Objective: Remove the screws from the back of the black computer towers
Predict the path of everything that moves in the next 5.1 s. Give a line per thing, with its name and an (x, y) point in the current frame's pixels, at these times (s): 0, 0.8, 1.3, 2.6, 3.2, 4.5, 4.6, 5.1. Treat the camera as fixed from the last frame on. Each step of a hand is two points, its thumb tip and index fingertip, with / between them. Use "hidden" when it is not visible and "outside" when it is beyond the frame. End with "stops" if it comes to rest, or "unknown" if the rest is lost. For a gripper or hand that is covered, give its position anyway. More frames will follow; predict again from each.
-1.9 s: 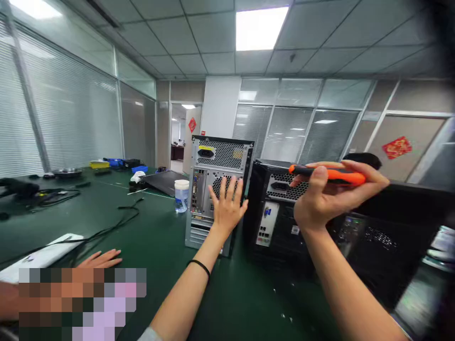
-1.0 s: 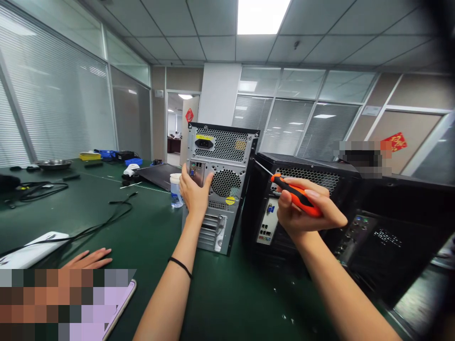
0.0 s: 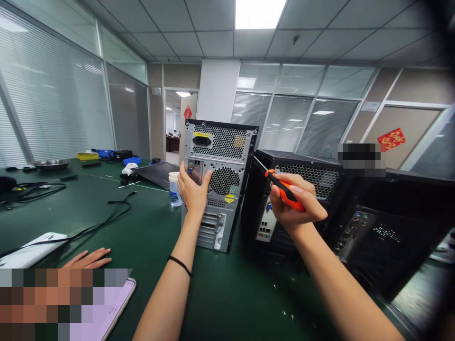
orange and black screwdriver: (280, 187) (274, 190) (274, 187) (272, 168) (278, 170) (280, 167) (280, 165) (284, 162)
left hand: (210, 172)/(184, 161) (213, 171)/(186, 157) (251, 159)/(249, 151) (255, 158)/(257, 156) (188, 170)/(179, 162) (190, 172)/(192, 170) stops
right hand: (268, 189)/(287, 195) (264, 192)/(272, 205) (264, 189)/(272, 198) (257, 173)/(265, 162) (268, 179)/(272, 161) (270, 177)/(275, 156) (269, 175)/(276, 159) (278, 172)/(281, 152)

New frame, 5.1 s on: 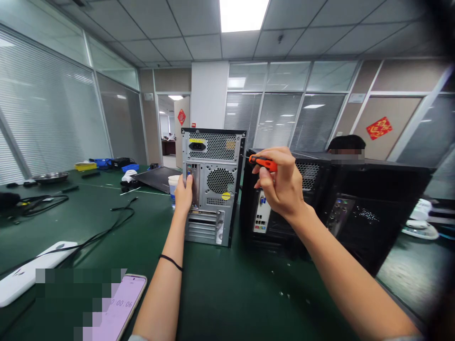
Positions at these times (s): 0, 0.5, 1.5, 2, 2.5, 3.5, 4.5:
orange and black screwdriver: (262, 163) (265, 163) (260, 169) (257, 166) (258, 166) (247, 167) (248, 163)
right hand: (260, 171)/(259, 156) (262, 167)/(261, 161) (257, 173)/(253, 166) (263, 172)/(263, 169) (264, 173)/(266, 169) (256, 177)/(256, 186) (265, 177)/(259, 178)

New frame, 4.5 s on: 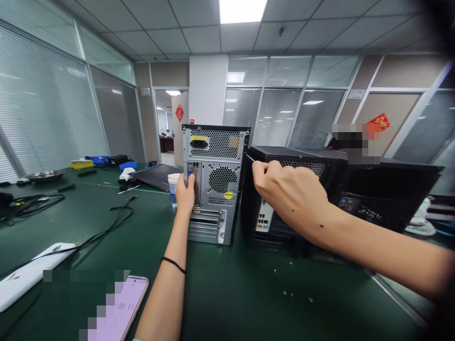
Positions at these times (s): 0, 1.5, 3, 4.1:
orange and black screwdriver: (255, 162) (254, 161) (248, 156) (251, 158)
right hand: (274, 177)/(267, 178) (271, 174)/(266, 178) (256, 173)/(254, 178) (263, 172)/(262, 183)

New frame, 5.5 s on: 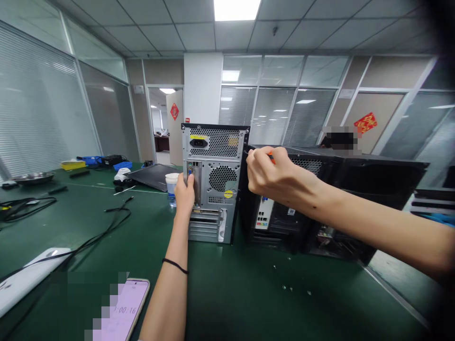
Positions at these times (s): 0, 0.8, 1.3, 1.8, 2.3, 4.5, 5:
orange and black screwdriver: (266, 156) (262, 153) (300, 197) (338, 240) (375, 283) hidden (340, 243)
small silver screw: hidden hidden hidden hidden hidden (277, 216) (261, 208)
left hand: (191, 175)/(191, 176) (196, 176)/(196, 178) (202, 175)/(193, 171) (294, 280)/(292, 269) (289, 297)/(286, 286) (276, 215)/(273, 214) (261, 205)/(257, 205)
right hand: (260, 167)/(258, 168) (273, 163)/(273, 172) unknown

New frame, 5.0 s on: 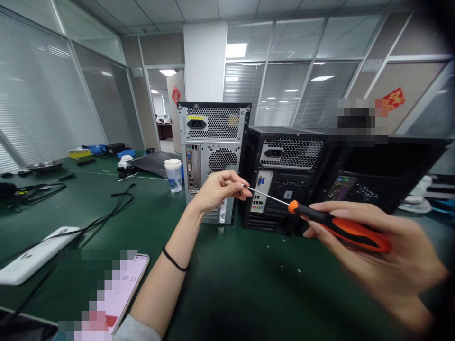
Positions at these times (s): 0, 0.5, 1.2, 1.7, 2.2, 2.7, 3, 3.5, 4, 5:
orange and black screwdriver: (320, 219) (308, 210) (298, 185) (282, 203) (249, 244) (243, 248) stops
small silver screw: (247, 188) (243, 179) (243, 166) (241, 182) (237, 218) stops
left hand: (246, 184)/(245, 185) (242, 176)/(242, 177) (204, 160)/(201, 155) (193, 164)/(186, 156) (193, 164)/(188, 159) stops
right hand: (308, 228)/(324, 214) (295, 220)/(327, 209) (290, 192)/(323, 183) (275, 208)/(293, 206) (245, 248)/(252, 259) (240, 252)/(240, 257) (240, 252)/(239, 256) (240, 252)/(240, 255) (240, 253)/(239, 257) (243, 259)/(245, 266)

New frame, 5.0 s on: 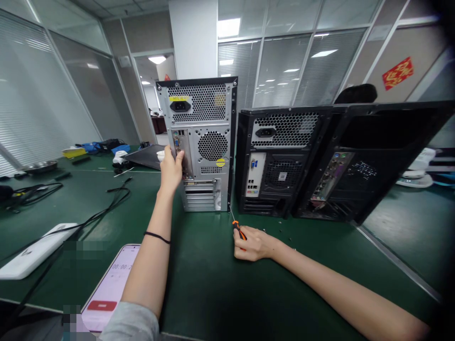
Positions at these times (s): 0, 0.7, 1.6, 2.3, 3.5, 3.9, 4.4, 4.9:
right hand: (238, 243)/(239, 249) (237, 243)/(239, 248) (235, 233)/(231, 235) (242, 226)/(242, 233) (248, 228)/(244, 230) (239, 222)/(239, 231) (230, 220)/(235, 225) (234, 218)/(233, 222)

